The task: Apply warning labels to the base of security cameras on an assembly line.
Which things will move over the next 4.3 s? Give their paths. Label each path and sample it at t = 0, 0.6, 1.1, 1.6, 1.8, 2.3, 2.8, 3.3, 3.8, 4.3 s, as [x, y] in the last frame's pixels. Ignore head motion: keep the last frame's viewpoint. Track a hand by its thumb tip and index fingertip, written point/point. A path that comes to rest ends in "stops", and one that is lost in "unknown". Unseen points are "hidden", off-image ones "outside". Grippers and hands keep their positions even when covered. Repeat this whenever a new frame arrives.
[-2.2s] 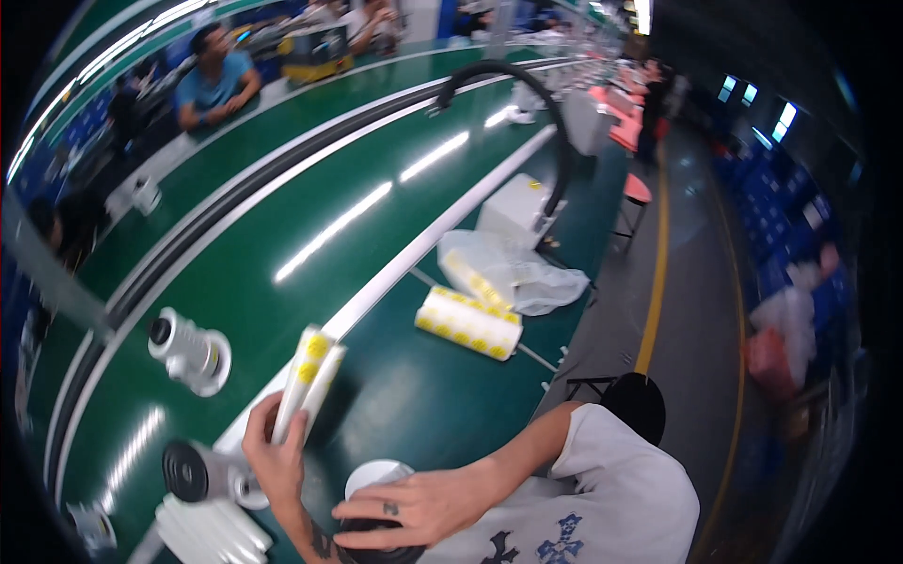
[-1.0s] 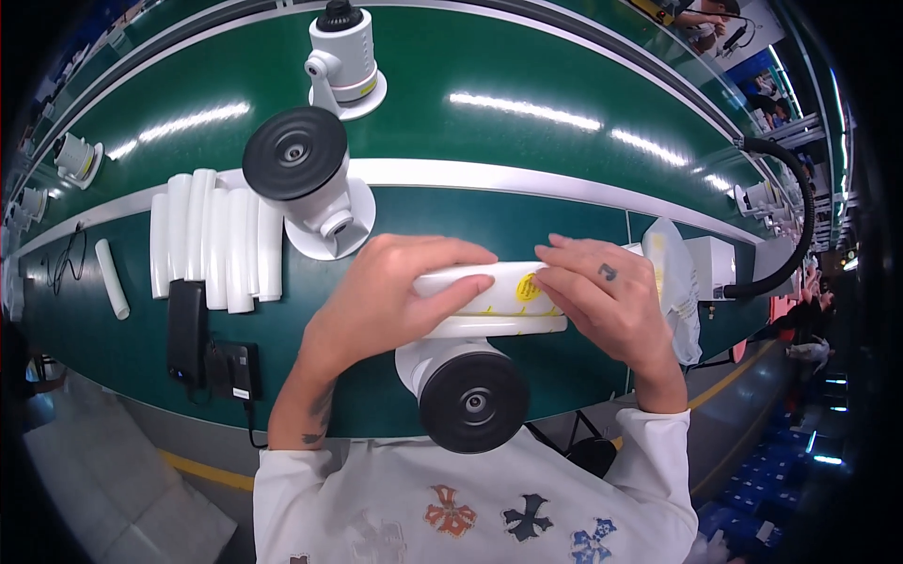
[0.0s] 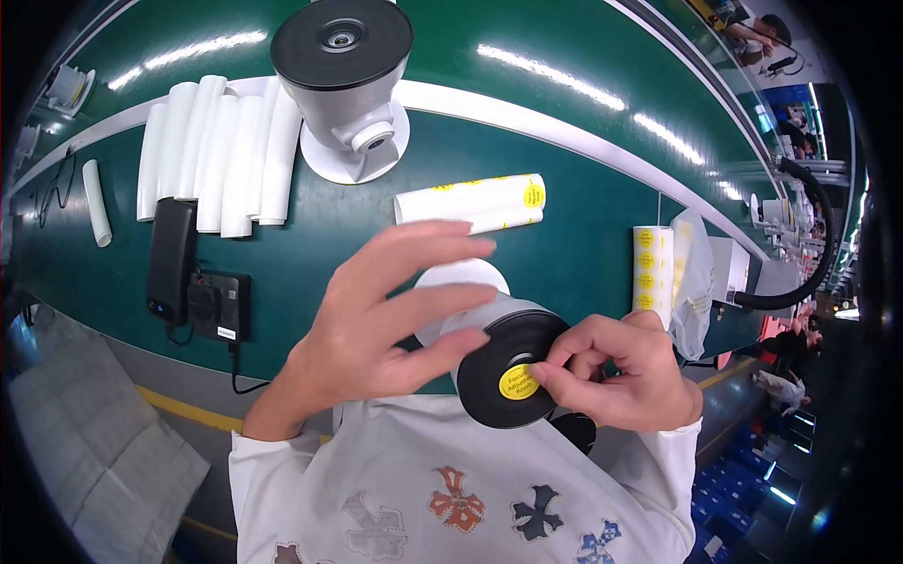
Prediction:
white security camera with black round end: [497, 350] [501, 349] [498, 348] [499, 348] [494, 345] [488, 346] [500, 339] [570, 356] [535, 394] [530, 333]
left hand: [477, 332]/[482, 292] [477, 384]/[498, 360] [478, 412]/[501, 395] [486, 413]/[513, 389] [503, 433]/[531, 381] [491, 423]/[506, 388] [489, 435]/[484, 392] [409, 366]/[476, 236] [443, 276]/[515, 286] [491, 301]/[481, 249]
right hand: [542, 375]/[559, 366] [548, 367]/[565, 362] [547, 365]/[562, 359] [545, 359]/[563, 303] [542, 359]/[551, 297] [538, 356]/[544, 299] [515, 398]/[496, 294] [631, 462]/[664, 290] [564, 475]/[535, 354] [514, 370]/[530, 330]

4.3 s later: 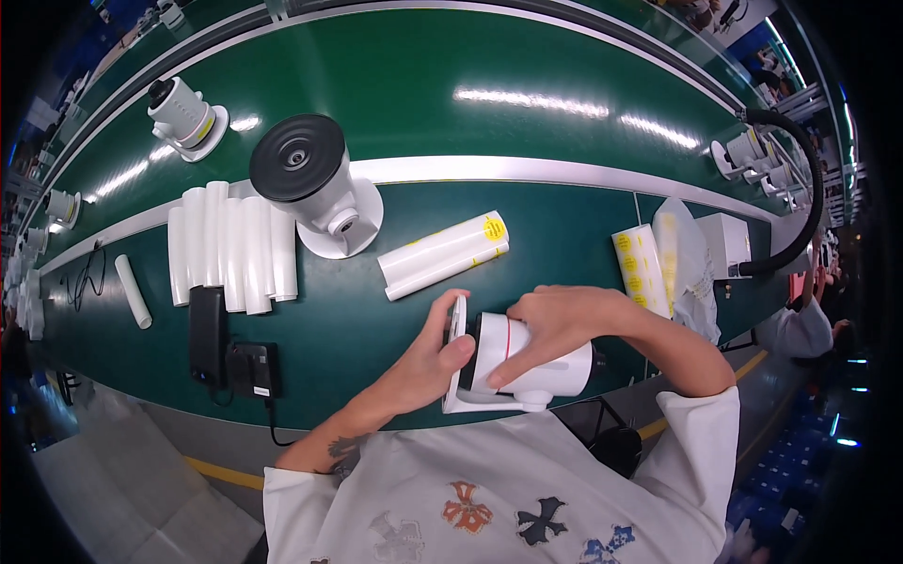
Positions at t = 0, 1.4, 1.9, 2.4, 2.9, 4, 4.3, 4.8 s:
white security camera with black round end: [522, 360] [518, 71] stops
white security camera with black round end: [316, 186] [489, 363] [533, 362] [533, 362] [533, 362] [568, 369] [572, 371] [580, 374]
curled white sheet of yellow round labels: [443, 254] [462, 263] [447, 263] [457, 273] [451, 263] stops
left hand: [474, 338]/[466, 294] [499, 417]/[491, 315] [477, 320]/[476, 255] [511, 263]/[502, 250] [497, 255]/[490, 232] [560, 398]/[566, 378] [563, 403]/[570, 381] [571, 406]/[581, 384]
right hand: [505, 394]/[528, 357] [519, 236]/[506, 222] [512, 265]/[504, 249] [539, 260]/[541, 251] [635, 402]/[641, 389] [597, 379]/[608, 369] [599, 383]/[612, 369] [613, 385]/[625, 373]

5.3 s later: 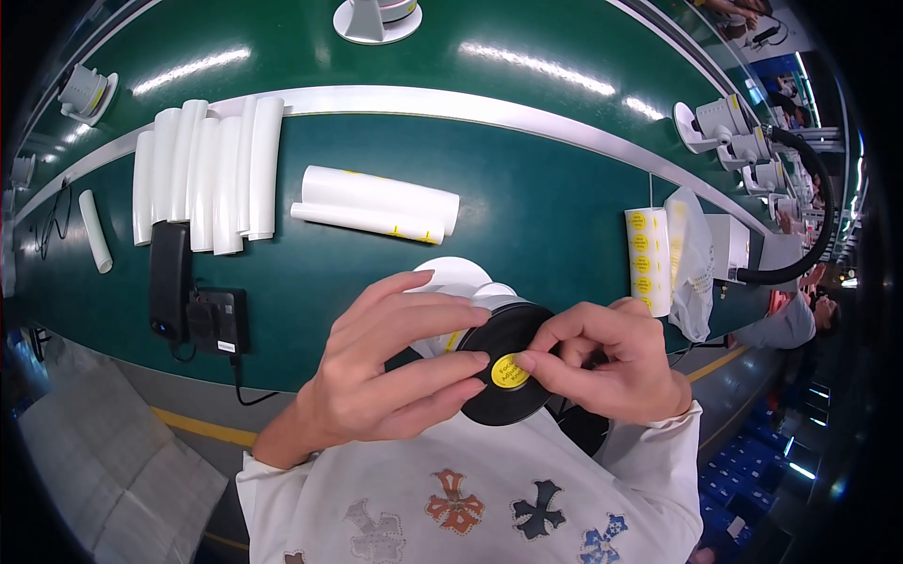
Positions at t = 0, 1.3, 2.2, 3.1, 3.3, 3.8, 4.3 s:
white security camera with black round end: [488, 344] [507, 357] [506, 352] [618, 300] [614, 302] [610, 312] [556, 375]
left hand: [471, 381]/[479, 358] [506, 428]/[520, 395] [515, 417]/[532, 382] [410, 292]/[488, 223] [433, 253]/[519, 232] [408, 247]/[478, 206] [525, 382]/[510, 252]
right hand: [526, 364]/[539, 354] [556, 352]/[578, 326] [537, 391]/[502, 269] [690, 373]/[581, 231] [676, 388]/[581, 226] [687, 322]/[588, 245] [530, 345]/[505, 331]

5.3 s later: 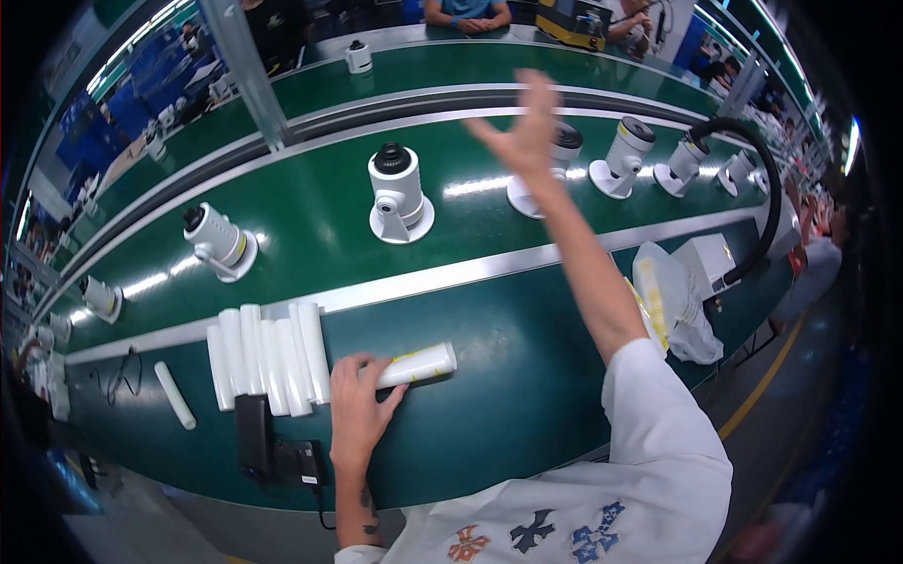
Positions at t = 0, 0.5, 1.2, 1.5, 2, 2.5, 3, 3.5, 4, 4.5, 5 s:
white security camera with black round end: [547, 169] [552, 226] [468, 432] [468, 432] [468, 432] [468, 432] [468, 432] [475, 431] [480, 432] [485, 432] [510, 411]
curled white sheet of yellow round labels: [405, 368] [396, 338] [440, 340] [436, 349] [422, 363] [432, 374] stops
left hand: [402, 392]/[386, 362] [393, 367]/[373, 338] [446, 366]/[450, 347] [455, 368]/[461, 351] [434, 370]/[420, 342] [438, 417]/[434, 387] [442, 439]/[443, 413] [493, 484]/[496, 451] [500, 479]/[505, 433] [500, 488]/[499, 453] [434, 468]/[417, 366]
right hand: [470, 124]/[524, 75] [567, 224]/[605, 141] [506, 380]/[493, 348] [497, 364]/[486, 350] [521, 448]/[530, 435] [510, 434]/[521, 428] [512, 426]/[521, 422] [512, 429]/[517, 419] [514, 411]/[496, 367] [527, 465]/[467, 382] [600, 436]/[524, 330]

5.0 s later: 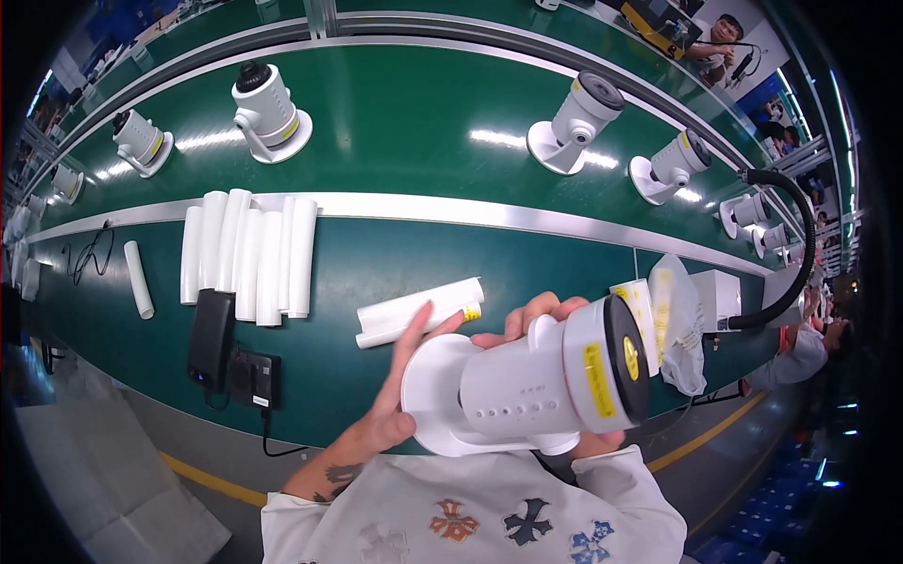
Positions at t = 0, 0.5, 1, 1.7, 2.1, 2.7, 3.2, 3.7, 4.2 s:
white security camera with black round end: [529, 384] [544, 378] [521, 402] [415, 107] [345, 109] stops
white security camera with black round end: [576, 123] [576, 123] [576, 123] [576, 123] [528, 102] [498, 411] stops
curled white sheet of yellow round labels: [419, 312] [419, 312] [419, 312] [427, 309] [408, 293] [427, 265] [485, 287] [490, 305] [453, 310]
left hand: [419, 429]/[414, 299] [419, 345]/[470, 310] [464, 335]/[489, 344] [413, 323]/[388, 272] [389, 317]/[373, 285] [405, 292]/[397, 258] [441, 321]/[442, 300] [457, 345]/[463, 321] [421, 335]/[420, 316]
right hand: [615, 435]/[562, 294] [587, 457]/[555, 295] [498, 441]/[542, 373] [374, 100]/[395, 70] [519, 79]/[551, 30] [514, 457]/[479, 391] [566, 355]/[570, 303] [565, 345]/[565, 324] [573, 461]/[577, 449]

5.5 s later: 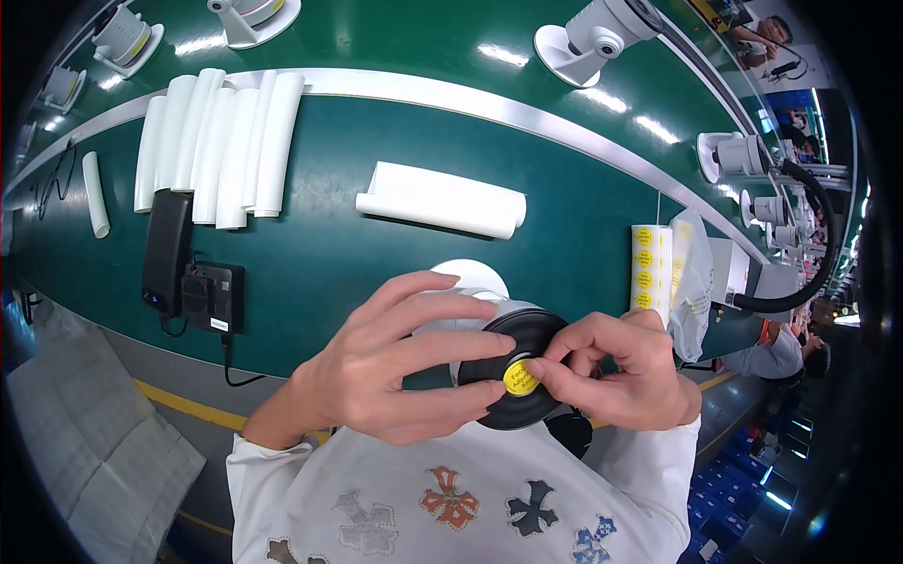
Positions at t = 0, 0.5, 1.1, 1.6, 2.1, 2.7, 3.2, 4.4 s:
white security camera with black round end: [501, 350] [499, 348] [494, 348] [497, 346] [540, 326] [505, 333] [562, 147] [619, 35]
white security camera with black round end: [593, 38] [593, 38] [593, 38] [593, 38] [593, 38] [593, 38] [593, 38] [481, 352]
curled white sheet of yellow round labels: [442, 200] [442, 200] [442, 200] [442, 200] [442, 200] [442, 200] [442, 200] [510, 196]
left hand: [466, 399]/[496, 393] [469, 404]/[505, 391] [487, 427]/[514, 379] [484, 416]/[513, 386] [382, 308]/[458, 213] [454, 318]/[483, 227] [406, 63]/[447, 62] [463, 381]/[478, 295]
right hand: [538, 370]/[556, 363] [538, 370]/[555, 352] [540, 344]/[537, 274] [517, 404]/[486, 284] [613, 444]/[629, 247] [503, 364]/[491, 327] [652, 176]/[663, 86] [566, 179]/[554, 159]

